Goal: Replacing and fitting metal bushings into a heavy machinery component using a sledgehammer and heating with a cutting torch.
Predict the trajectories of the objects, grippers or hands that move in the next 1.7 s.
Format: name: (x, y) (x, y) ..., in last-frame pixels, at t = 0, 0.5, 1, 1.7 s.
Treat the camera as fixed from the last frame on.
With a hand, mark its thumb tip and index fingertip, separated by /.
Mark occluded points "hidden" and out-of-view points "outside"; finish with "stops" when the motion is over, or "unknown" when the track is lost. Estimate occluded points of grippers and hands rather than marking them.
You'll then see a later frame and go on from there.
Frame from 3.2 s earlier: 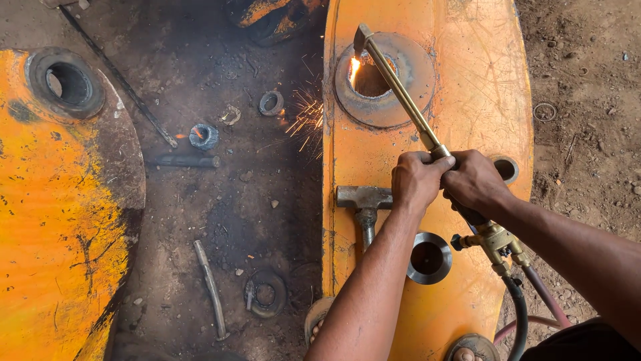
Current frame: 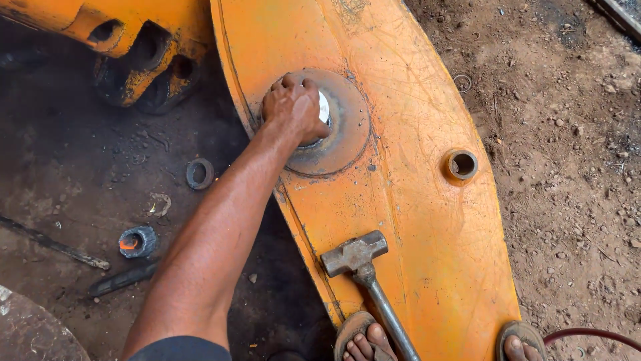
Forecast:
shiny steel bushing: (309, 112) (307, 117) (305, 113) (263, 140)
left hand: (318, 136)/(303, 83) (329, 136)/(301, 83) (234, 39)/(216, 35) (261, 160)/(243, 184)

